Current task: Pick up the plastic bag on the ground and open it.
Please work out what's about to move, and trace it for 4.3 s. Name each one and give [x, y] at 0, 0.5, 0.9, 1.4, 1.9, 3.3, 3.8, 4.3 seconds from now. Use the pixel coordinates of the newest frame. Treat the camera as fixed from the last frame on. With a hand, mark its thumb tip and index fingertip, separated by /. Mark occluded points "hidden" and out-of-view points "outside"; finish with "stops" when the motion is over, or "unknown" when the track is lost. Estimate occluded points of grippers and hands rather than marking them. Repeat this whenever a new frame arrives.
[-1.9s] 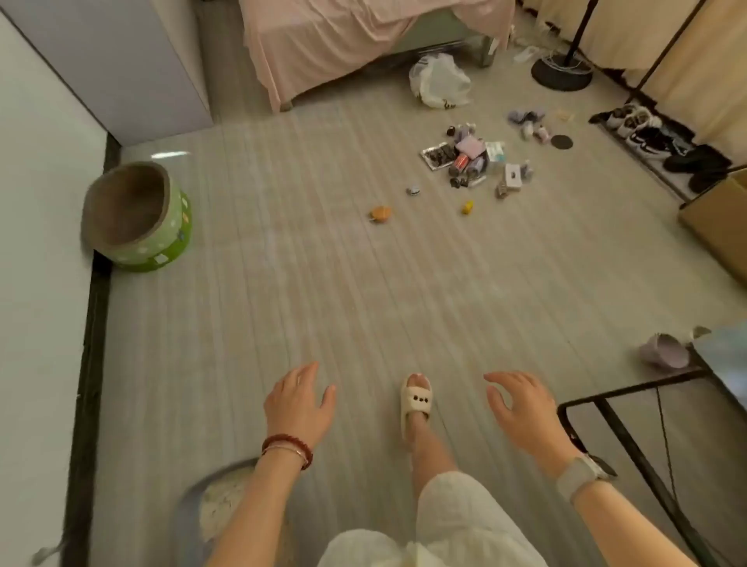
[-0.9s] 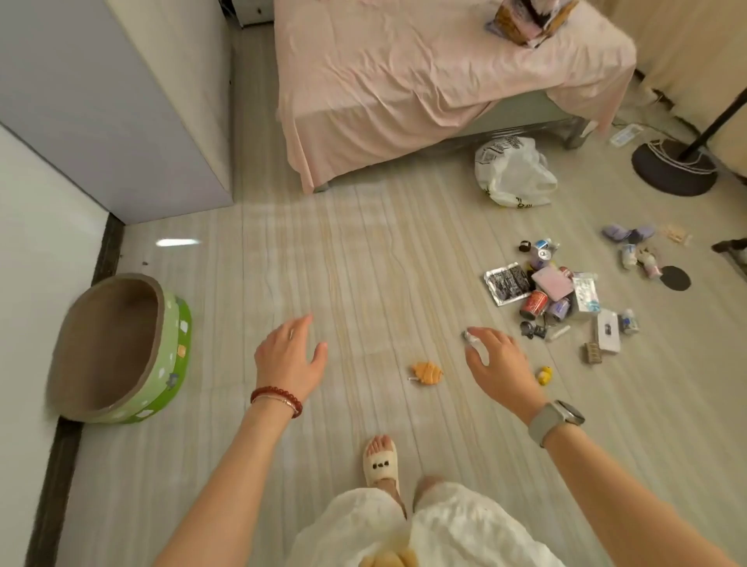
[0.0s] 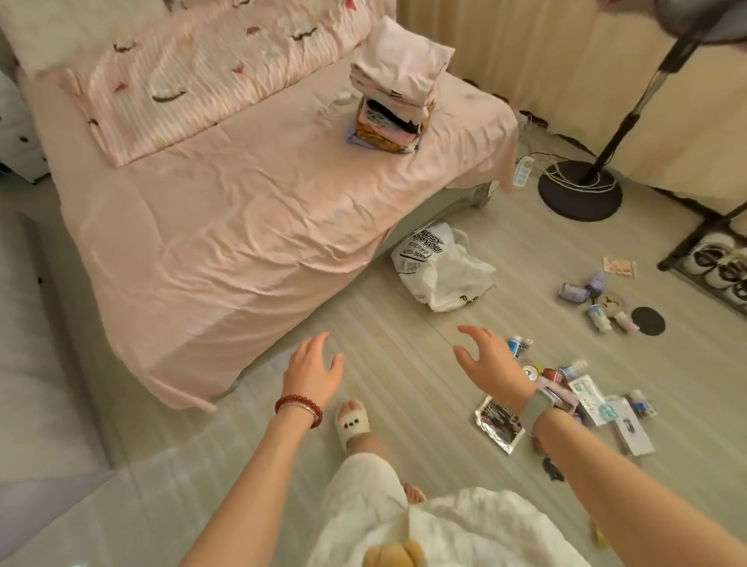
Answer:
white printed plastic bag: [441, 269] [441, 269] [441, 269] [441, 269] [447, 270] [483, 276] [507, 408] [484, 433]
left hand: [338, 352]/[326, 330] [393, 174]/[392, 172] [475, 176]/[476, 175] [479, 241]/[483, 234] [451, 268]/[450, 266] [517, 262]/[548, 257] [543, 398]/[534, 388] [527, 390]/[515, 380]
right hand: [454, 347]/[458, 327] [468, 225]/[480, 226] [517, 217]/[524, 223] [509, 261]/[510, 264] [494, 267]/[491, 278] [520, 277]/[519, 279] [519, 423]/[547, 455] [519, 463]/[510, 466]

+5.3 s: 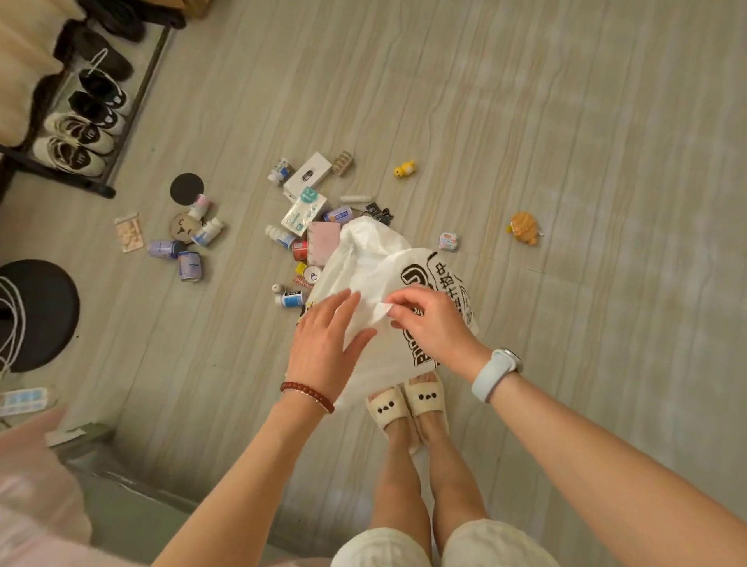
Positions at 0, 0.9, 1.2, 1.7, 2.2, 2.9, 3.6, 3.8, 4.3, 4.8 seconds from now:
white printed plastic bag: [383, 310] [423, 248] [455, 199] [469, 249] [439, 281] [454, 278] [451, 289] [449, 289] [448, 306] [450, 307]
left hand: [373, 327]/[360, 302] [396, 243]/[410, 243] [415, 238]/[429, 230] [423, 245]/[422, 248] [383, 261]/[385, 263] [420, 270]/[416, 267] [411, 285]/[414, 287] [414, 286]/[405, 286] [417, 291]/[413, 291] [410, 289]/[419, 293]
right hand: [387, 305]/[381, 304] [448, 268]/[449, 268] [488, 214]/[475, 214] [440, 250]/[427, 238] [429, 284]/[412, 260] [438, 226]/[436, 231] [439, 276]/[430, 271] [439, 258]/[428, 259] [435, 273]/[426, 269] [436, 285]/[424, 283]

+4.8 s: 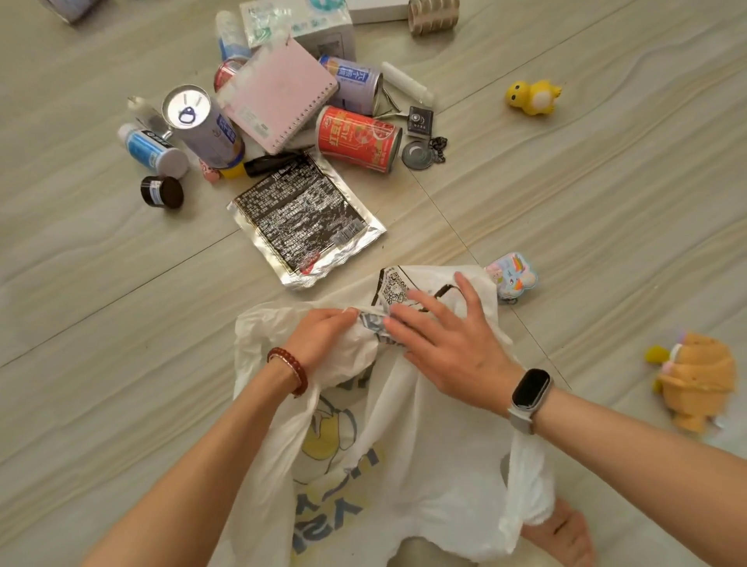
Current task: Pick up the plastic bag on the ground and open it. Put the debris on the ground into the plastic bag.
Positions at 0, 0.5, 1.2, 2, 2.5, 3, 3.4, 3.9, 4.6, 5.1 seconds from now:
white printed plastic bag: [385, 427] [381, 433] [397, 414] [418, 384] [416, 381] [394, 382] stops
small pastel blue cartoon case: [511, 275] [511, 275] [511, 275] [509, 267] [446, 249] [408, 351] stops
black and silver foil packet: [306, 217] [306, 217] [306, 217] [306, 217] [306, 217] [305, 209] [296, 196] [325, 183] [417, 232] [449, 356]
left hand: [356, 303]/[363, 326] [377, 354]/[379, 320] [366, 384]/[364, 299] [406, 321]/[411, 280] [397, 311]/[409, 284] [354, 262]/[336, 224] [323, 210]/[323, 223] [290, 142]/[293, 141] [397, 266]/[404, 265] [347, 315]/[339, 265]
right hand: [412, 340]/[390, 315] [442, 310]/[400, 287] [456, 394]/[413, 337] [501, 273]/[509, 243] [449, 220]/[437, 201] [412, 319]/[401, 285] [412, 313]/[398, 278] [391, 269]/[400, 209] [480, 165]/[457, 182] [476, 274]/[461, 251]

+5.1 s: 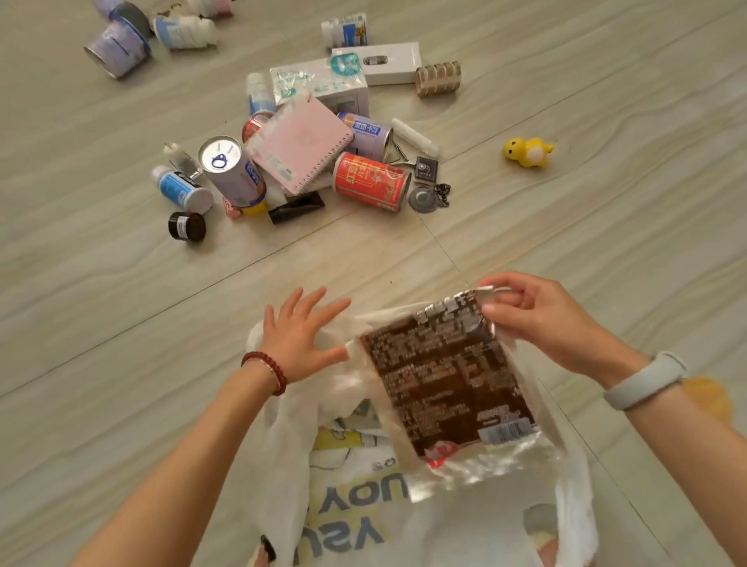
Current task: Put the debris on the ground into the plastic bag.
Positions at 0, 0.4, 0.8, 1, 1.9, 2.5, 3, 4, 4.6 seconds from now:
white printed plastic bag: [409, 456] [407, 451] [409, 405] [406, 403] [399, 374] [399, 374] [399, 374] [399, 374] [386, 316]
black and silver foil packet: [453, 389] [430, 367] [411, 409] [401, 418] stops
lavender drink can: [231, 171] [231, 171] [231, 171] [231, 171] [215, 154] [236, 212] [368, 393] [329, 306] [329, 306]
red porridge can: [371, 181] [371, 181] [371, 181] [371, 181] [362, 169] [374, 186] [444, 367] [388, 287] [388, 287]
left hand: [357, 346]/[349, 298] [323, 302]/[319, 306] [319, 272]/[310, 263] [393, 334]/[369, 292] [275, 185]/[240, 128] [260, 229]/[226, 171] [389, 418]/[390, 350] [299, 297]/[237, 249] [281, 273]/[279, 295]
right hand: [479, 310]/[465, 288] [474, 298]/[468, 281] [424, 335]/[415, 311] [460, 314]/[462, 274] [393, 187]/[395, 143] [372, 212]/[391, 189] [471, 409]/[446, 347] [465, 296]/[486, 241] [480, 261]/[476, 266]

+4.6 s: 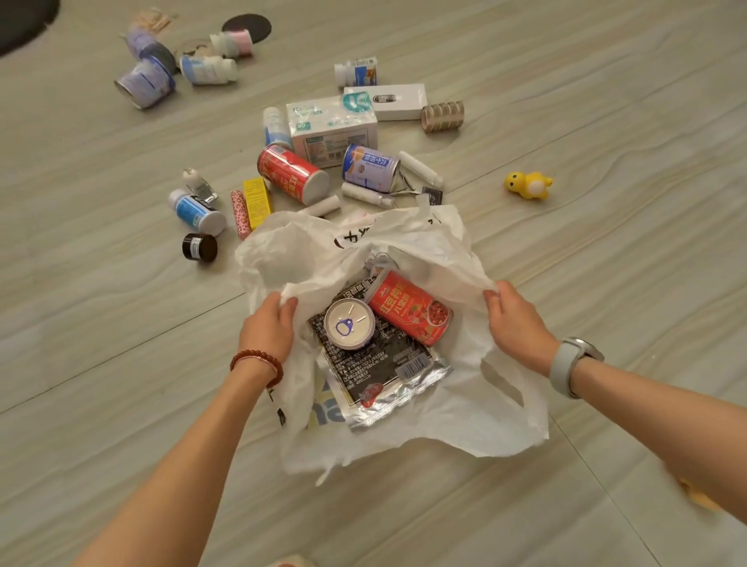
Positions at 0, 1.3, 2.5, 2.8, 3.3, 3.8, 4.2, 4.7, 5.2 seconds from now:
white printed plastic bag: [391, 339] [397, 324] [439, 425] [410, 403] stops
pink spiral notebook: [310, 172] [310, 172] [310, 172] [310, 172] [367, 241] [353, 201] [394, 270] [409, 425] [397, 470]
black keychain with round charm: [432, 196] [432, 196] [432, 196] [432, 196] [429, 212] [447, 237] [475, 218] [469, 422] [461, 420]
left hand: [290, 294]/[287, 315] [282, 262]/[282, 270] [362, 349]/[341, 322] [342, 220]/[321, 222] [379, 277]/[353, 228] [336, 212]/[332, 206] [368, 261]/[377, 262] [397, 427]/[391, 425] [462, 368]/[454, 329]
right hand: [485, 286]/[480, 291] [481, 225]/[508, 252] [396, 339]/[385, 319] [422, 213]/[420, 200] [416, 228]/[425, 199] [452, 222]/[453, 213] [478, 188]/[468, 175] [467, 420]/[448, 404] [556, 318]/[538, 291]

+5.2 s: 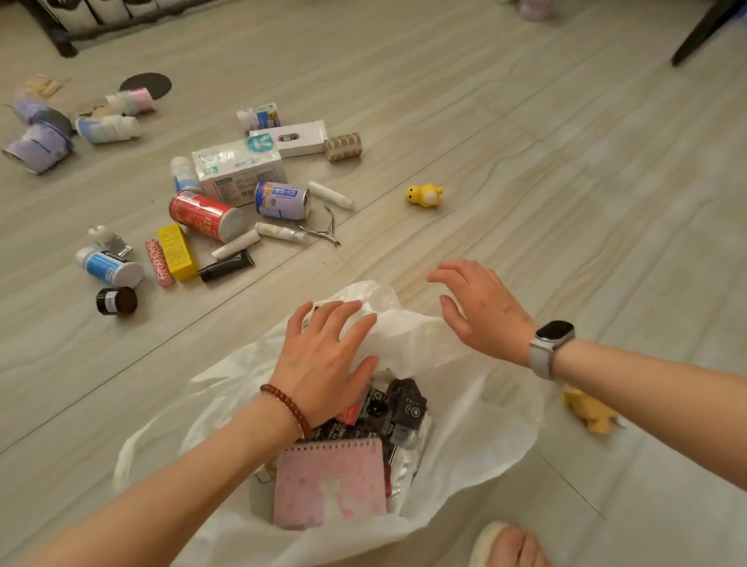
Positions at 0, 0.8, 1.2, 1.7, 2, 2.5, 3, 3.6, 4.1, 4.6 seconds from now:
white printed plastic bag: [356, 433] [356, 407] [355, 430] [351, 431] [359, 427] [336, 400] [328, 405] [295, 365] [289, 345] [289, 345]
orange ice-cream-shaped toy: [591, 409] [541, 311] [401, 376] [305, 455] stops
black cosmetic tube: [226, 267] [226, 267] [226, 267] [226, 267] [226, 267] [226, 267] [226, 267] [226, 267] [236, 262] [222, 251]
white cosmetic tube with label: [282, 233] [282, 233] [282, 233] [282, 233] [282, 233] [282, 233] [282, 233] [282, 233] [270, 219] [268, 225]
left hand: [373, 357]/[365, 326] [454, 361]/[439, 315] [382, 347]/[377, 328] [299, 329]/[303, 325] [283, 301]/[283, 312] [248, 296]/[234, 277] [248, 348]/[243, 306] [214, 340]/[213, 308] [226, 258]/[206, 250] [215, 252]/[203, 244]
right hand: [442, 299]/[429, 281] [518, 313]/[531, 281] [402, 382]/[393, 340] [365, 363]/[341, 339] [348, 342]/[322, 304] [318, 287]/[281, 279] [316, 352]/[290, 334] [276, 294]/[260, 297] [290, 242]/[272, 234] [277, 221]/[270, 216]

